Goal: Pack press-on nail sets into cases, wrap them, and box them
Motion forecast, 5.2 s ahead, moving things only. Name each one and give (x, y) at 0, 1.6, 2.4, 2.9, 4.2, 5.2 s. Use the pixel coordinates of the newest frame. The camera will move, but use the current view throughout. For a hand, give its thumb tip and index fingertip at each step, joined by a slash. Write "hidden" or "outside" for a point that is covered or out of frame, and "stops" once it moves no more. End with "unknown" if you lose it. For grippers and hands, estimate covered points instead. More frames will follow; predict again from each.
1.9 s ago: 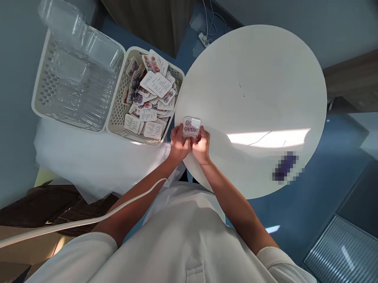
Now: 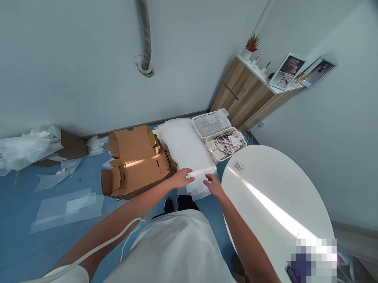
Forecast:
white foam wrapping sheet: (186, 148) (184, 149) (206, 163) (233, 202) (249, 212) (248, 214)
right hand: (204, 182)/(204, 176) (197, 161)/(194, 159) (223, 171)/(224, 170) (264, 223)/(262, 221) (252, 244)/(257, 232) (254, 232)/(261, 224)

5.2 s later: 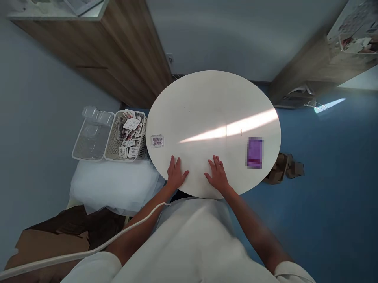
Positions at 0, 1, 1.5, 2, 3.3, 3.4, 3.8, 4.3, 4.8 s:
clear plastic case of press-on nails: (157, 141) (153, 143) (195, 165) (209, 175) (209, 188) stops
white foam wrapping sheet: (198, 161) (198, 161) (198, 161) (198, 161) (205, 158) (206, 159) (205, 161) stops
left hand: (187, 171)/(179, 159) (156, 154)/(156, 145) (190, 172)/(193, 161) (200, 180)/(204, 170) (194, 183)/(197, 182) (193, 182)/(197, 181) (192, 183)/(194, 182) (191, 176)/(189, 172) (199, 184)/(203, 178)
right hand: (207, 173)/(208, 161) (160, 156)/(163, 146) (203, 176)/(202, 165) (213, 185)/(212, 173) (216, 185)/(216, 183) (216, 189)/(217, 183) (223, 183)/(221, 183) (221, 175)/(221, 172) (214, 182)/(211, 176)

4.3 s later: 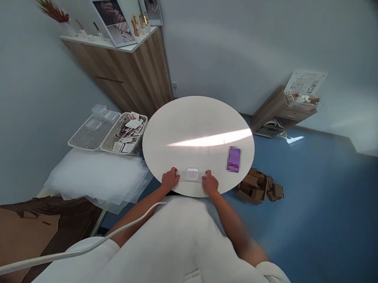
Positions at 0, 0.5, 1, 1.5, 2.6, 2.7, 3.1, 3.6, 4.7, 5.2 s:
left hand: (178, 175)/(177, 172) (185, 182)/(189, 177) (187, 186)/(189, 181) (188, 174)/(189, 173) (188, 182)/(193, 171) (188, 184)/(193, 173) (189, 174)/(189, 175) (179, 167)/(179, 162) (192, 184)/(197, 171) (185, 179)/(181, 169)
right hand: (205, 177)/(206, 175) (198, 181)/(196, 176) (198, 187)/(197, 182) (199, 173)/(198, 173) (198, 184)/(196, 175) (198, 185)/(197, 177) (198, 175)/(199, 173) (209, 170)/(211, 164) (199, 168)/(197, 166) (196, 176)/(196, 165)

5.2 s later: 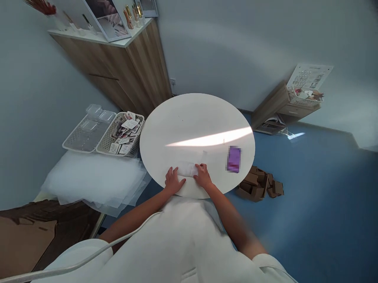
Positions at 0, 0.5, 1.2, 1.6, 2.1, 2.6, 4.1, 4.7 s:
clear plastic case of press-on nails: (190, 169) (189, 172) (192, 172) (191, 173) (190, 177) (190, 167) (151, 144) (148, 140)
white foam wrapping sheet: (187, 169) (187, 172) (193, 168) (191, 168) (190, 172) (190, 167) (152, 144) (149, 141)
left hand: (184, 180)/(180, 170) (182, 173)/(179, 172) (189, 174)/(190, 170) (187, 176)/(191, 169) (185, 184)/(192, 172) (185, 168)/(184, 166) (150, 153)/(148, 146) (150, 158)/(146, 150)
right hand: (195, 177)/(195, 166) (194, 180)/(193, 168) (193, 175)/(193, 169) (194, 176)/(192, 166) (194, 184)/(190, 172) (194, 167)/(195, 161) (154, 153)/(159, 145) (154, 158)/(157, 148)

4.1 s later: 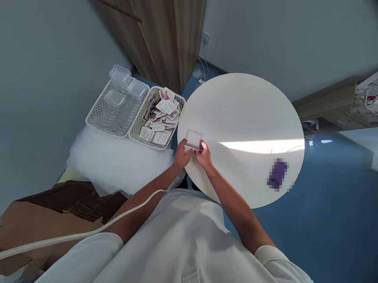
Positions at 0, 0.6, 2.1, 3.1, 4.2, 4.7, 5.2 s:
brown cardboard box blank: hidden (40, 245) (31, 275) (14, 278) (35, 279) (187, 212) (239, 183)
left hand: (191, 150)/(187, 140) (191, 156)/(185, 145) outside (69, 276)/(81, 267) outside (154, 230)/(133, 207) (215, 185)/(207, 173)
right hand: (196, 151)/(199, 141) (195, 158)/(198, 146) (95, 231)/(90, 218) (80, 239)/(82, 233) (88, 256)/(85, 232) (230, 223)/(230, 201) (250, 202)/(252, 187)

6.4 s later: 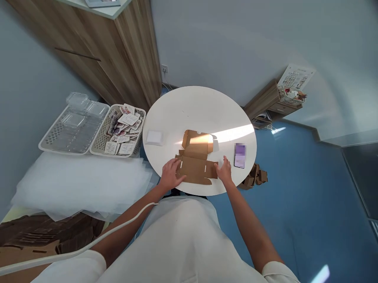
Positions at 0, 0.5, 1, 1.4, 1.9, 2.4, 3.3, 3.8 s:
brown cardboard box blank: (197, 158) (196, 156) (197, 159) (195, 160) (192, 163) stops
left hand: (183, 175)/(180, 163) (179, 178)/(187, 174) (181, 174)/(190, 157) (180, 180)/(180, 160) (175, 169)/(170, 165) (180, 173)/(177, 166) (175, 173)/(174, 168) (179, 187)/(181, 160)
right hand: (217, 163)/(224, 156) (211, 147)/(210, 149) (209, 156)/(210, 155) (195, 182)/(198, 161) stops

